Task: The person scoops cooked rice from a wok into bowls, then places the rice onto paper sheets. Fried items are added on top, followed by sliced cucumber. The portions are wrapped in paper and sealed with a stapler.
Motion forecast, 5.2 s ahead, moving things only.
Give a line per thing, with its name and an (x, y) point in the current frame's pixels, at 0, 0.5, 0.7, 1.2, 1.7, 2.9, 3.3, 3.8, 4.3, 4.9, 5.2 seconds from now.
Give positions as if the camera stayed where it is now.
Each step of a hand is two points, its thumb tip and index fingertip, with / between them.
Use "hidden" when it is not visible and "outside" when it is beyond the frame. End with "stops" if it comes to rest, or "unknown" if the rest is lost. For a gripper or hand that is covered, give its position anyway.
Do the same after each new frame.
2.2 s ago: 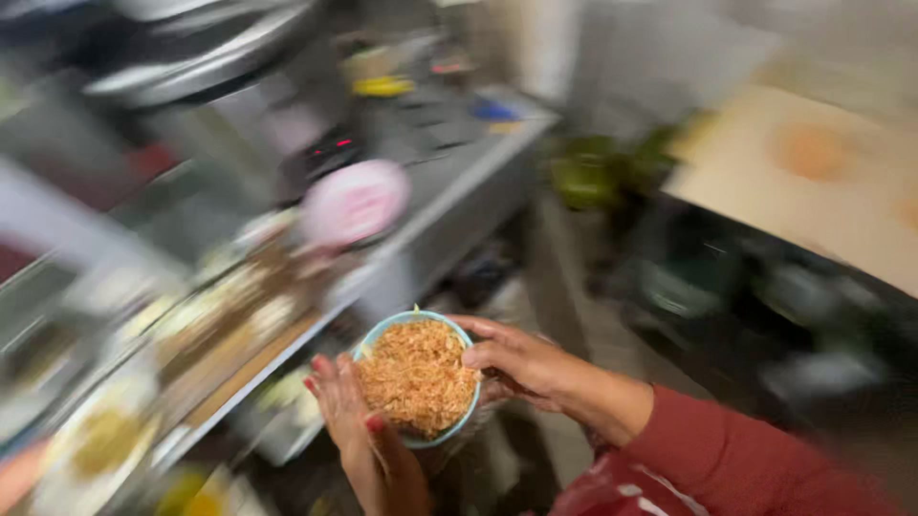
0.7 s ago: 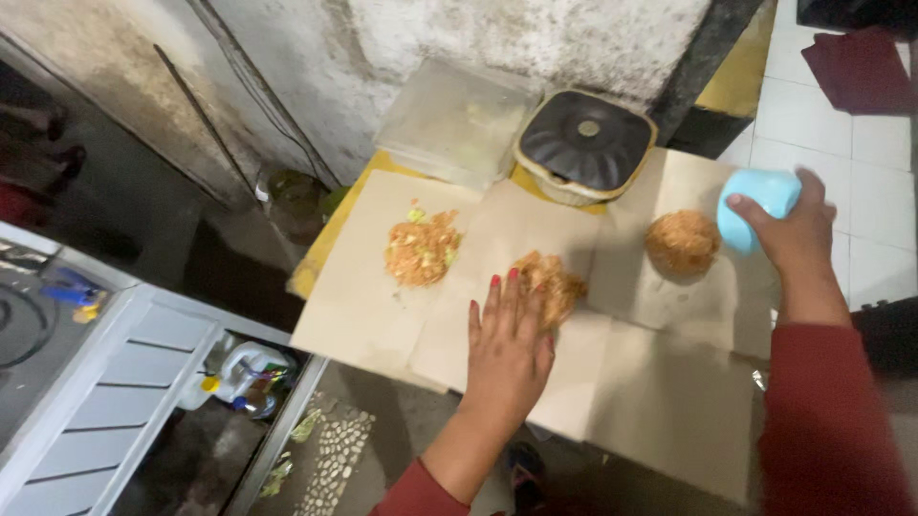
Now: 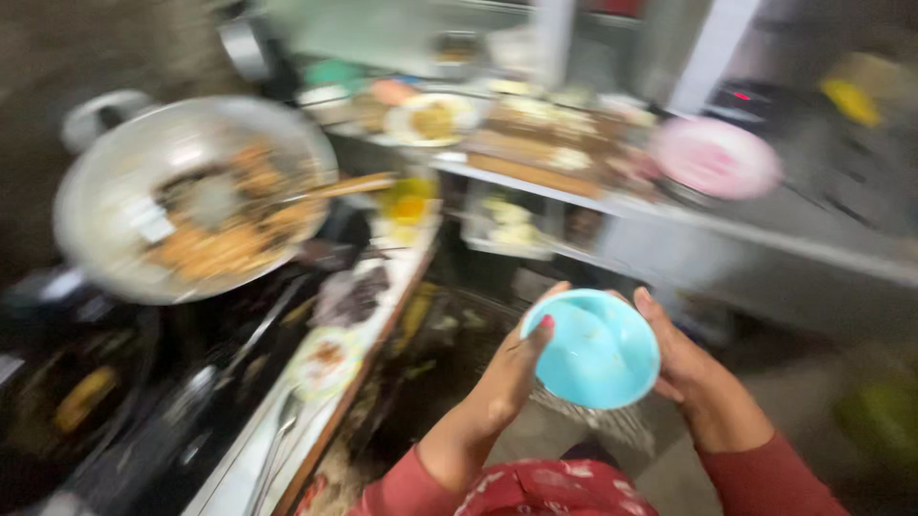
light blue plastic bowl: (591, 348) (290, 312) (301, 299) (321, 293) (320, 288) (224, 311) (216, 324) (209, 236) (186, 262) (176, 318) (179, 339)
metal spatula with wooden handle: (294, 196) (282, 189) (242, 141) (289, 142) (220, 173) (255, 129) (242, 178) (237, 143) (273, 178) (244, 103) (243, 203)
left hand: (547, 320)/(560, 301) (271, 325)/(277, 322) (287, 314)/(297, 305) (314, 307)/(311, 302) (302, 303)/(308, 287) (186, 349)/(200, 329) (178, 356)/(182, 354) (170, 247)/(172, 265) (150, 290)/(166, 285) (130, 363)/(148, 348) (138, 384)/(151, 371)
right hand: (647, 292)/(601, 304) (344, 199)/(340, 202) (352, 176)/(307, 152) (362, 160)/(347, 150) (376, 172)/(318, 176) (334, 125)/(327, 117) (318, 159)/(322, 164) (392, 175)/(359, 150) (377, 188)/(361, 172) (344, 133)/(330, 127) (331, 196)/(332, 202)

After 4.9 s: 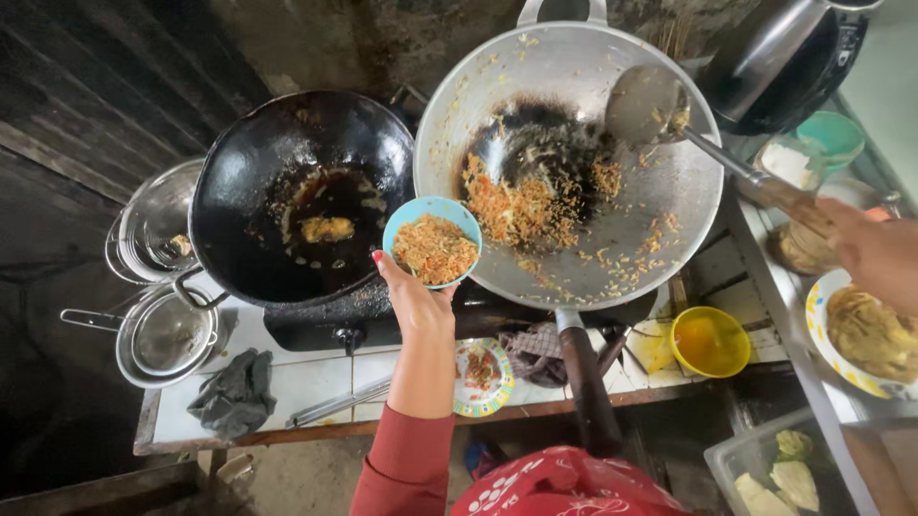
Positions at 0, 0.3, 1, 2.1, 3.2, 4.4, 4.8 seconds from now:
light blue plastic bowl: (433, 242) (415, 265) (501, 184) (447, 302) (516, 177) outside outside
metal spatula with wooden handle: (732, 162) (600, 272) (654, 243) (679, 243) (645, 236) hidden hidden
left hand: (375, 257)/(397, 240) (363, 281)/(383, 262) (444, 185)/(458, 181) (403, 309)/(422, 295) (453, 191)/(480, 167) outside outside
right hand: (777, 253)/(766, 215) (672, 310)/(659, 292) (793, 400)/(793, 346) (777, 289)/(759, 258) (746, 337)/(746, 301) outside outside

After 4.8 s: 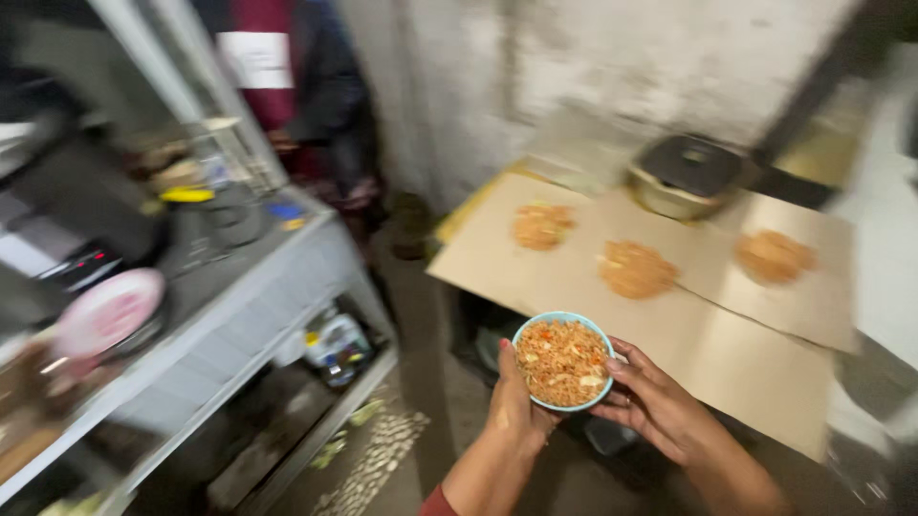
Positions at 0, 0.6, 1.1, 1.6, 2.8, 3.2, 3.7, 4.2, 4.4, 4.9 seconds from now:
light blue plastic bowl: (562, 361) (796, 381) (745, 364) (756, 349) outside outside outside stops
left hand: (503, 344)/(553, 338) (671, 315)/(685, 326) (689, 344)/(694, 357) (683, 338)/(671, 333) outside outside outside outside outside outside
right hand: (614, 361)/(598, 344) (826, 401)/(841, 385) (719, 384)/(758, 343) (741, 365)/(794, 324) (79, 488)/(88, 492) (89, 459)/(96, 471) outside outside outside outside

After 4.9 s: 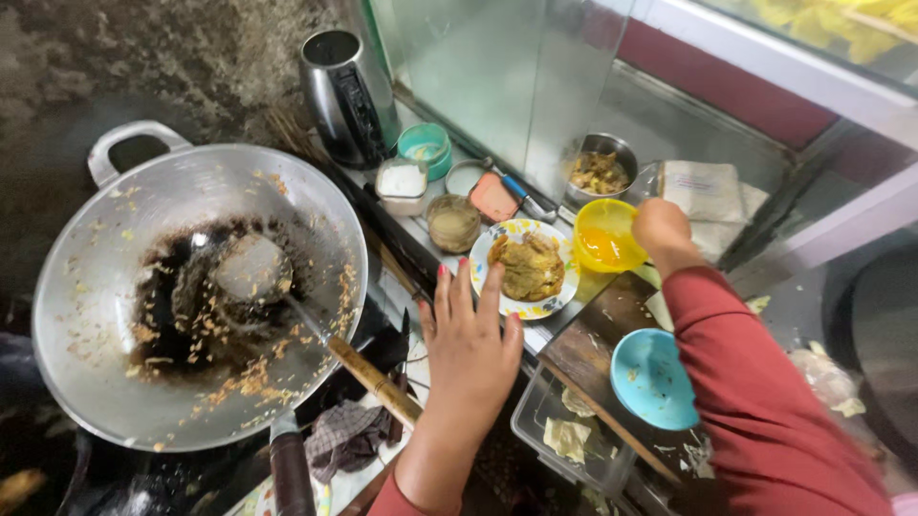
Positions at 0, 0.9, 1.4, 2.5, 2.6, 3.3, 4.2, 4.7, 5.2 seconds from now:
metal spatula with wooden handle: (321, 334) (321, 334) (321, 334) (155, 364) (151, 363) (119, 414) (95, 488) (72, 469) outside
yellow plastic bowl with egg: (611, 235) (580, 247) stops
bundled stick brush: (359, 215) (385, 278) (378, 310) (193, 388) (218, 377) (161, 404) (119, 248) (230, 325) (84, 454)
left hand: (515, 316)/(494, 264) (362, 397)/(324, 352) (359, 336)/(394, 335) (212, 462)/(183, 446) (211, 467)/(183, 450) (204, 494)/(183, 474) outside outside outside
right hand: (640, 217)/(643, 215) (399, 300)/(396, 306) (429, 330)/(430, 312) (439, 355)/(431, 324) (445, 361)/(438, 329) (423, 370)/(413, 343) (421, 243)/(404, 214) (423, 276)/(410, 246) (341, 350)/(326, 332)

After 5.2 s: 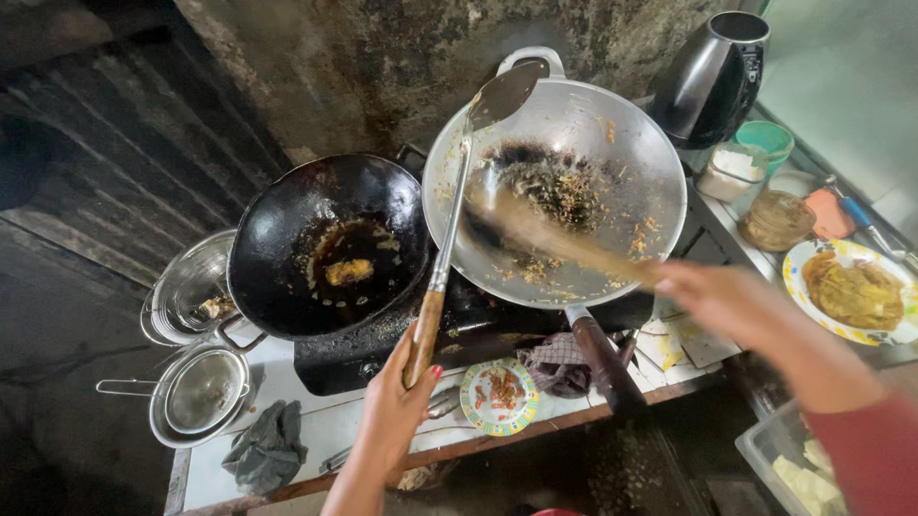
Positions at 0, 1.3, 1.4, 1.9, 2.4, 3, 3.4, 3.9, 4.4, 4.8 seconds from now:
metal spatula with wooden handle: (448, 244) (480, 244) (489, 242) (506, 231) (492, 221) (494, 232) (491, 233) (490, 232) (489, 234) (505, 207)
bundled stick brush: (581, 249) (726, 175) (732, 136) (705, 183) (659, 147) (628, 241) (602, 301) (574, 236) (597, 224) (613, 246)
left hand: (441, 370)/(412, 325) (497, 347)/(474, 306) (508, 338)/(485, 299) (537, 320)/(509, 286) (532, 311)/(499, 281) (527, 322)/(500, 289) (525, 325)/(496, 287) (525, 323)/(497, 290) (523, 326)/(494, 293) (526, 303)/(488, 270)
right hand: (659, 287)/(640, 269) (809, 212)/(772, 179) (827, 216)/(812, 181) (804, 209)/(779, 204) (712, 163)/(714, 161) (740, 251)/(717, 245) (694, 285)/(660, 280) (669, 237)/(646, 237) (683, 223)/(663, 216) (713, 285)/(691, 259)

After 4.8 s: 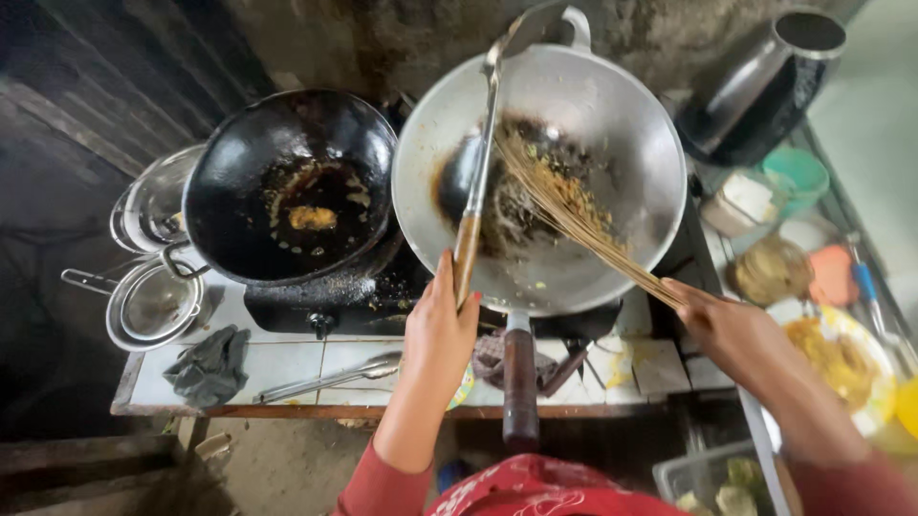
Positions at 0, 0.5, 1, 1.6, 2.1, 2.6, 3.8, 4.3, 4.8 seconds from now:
light blue plastic bowl: hidden outside outside outside outside (429, 309) (577, 315) (587, 310) (596, 306)
metal spatula with wooden handle: (476, 186) (491, 211) (476, 200) (864, 472) outside (616, 198) (665, 264) (801, 369) (654, 210)
bundled stick brush: (602, 247) (773, 238) (688, 185) (642, 321) (642, 321) (642, 321) hidden hidden hidden
left hand: (473, 296)/(441, 252) (488, 303)/(483, 271) (488, 298)/(485, 276) outside/(750, 501) outside (390, 325)/(389, 303) (543, 315)/(546, 312) (549, 312)/(561, 307) (558, 307)/(571, 302)
right hand: (690, 316)/(677, 283) (675, 370)/(685, 360) (664, 246)/(705, 219) outside outside (689, 293)/(681, 244) (822, 333)/(754, 277) outside (751, 273)/(723, 217)

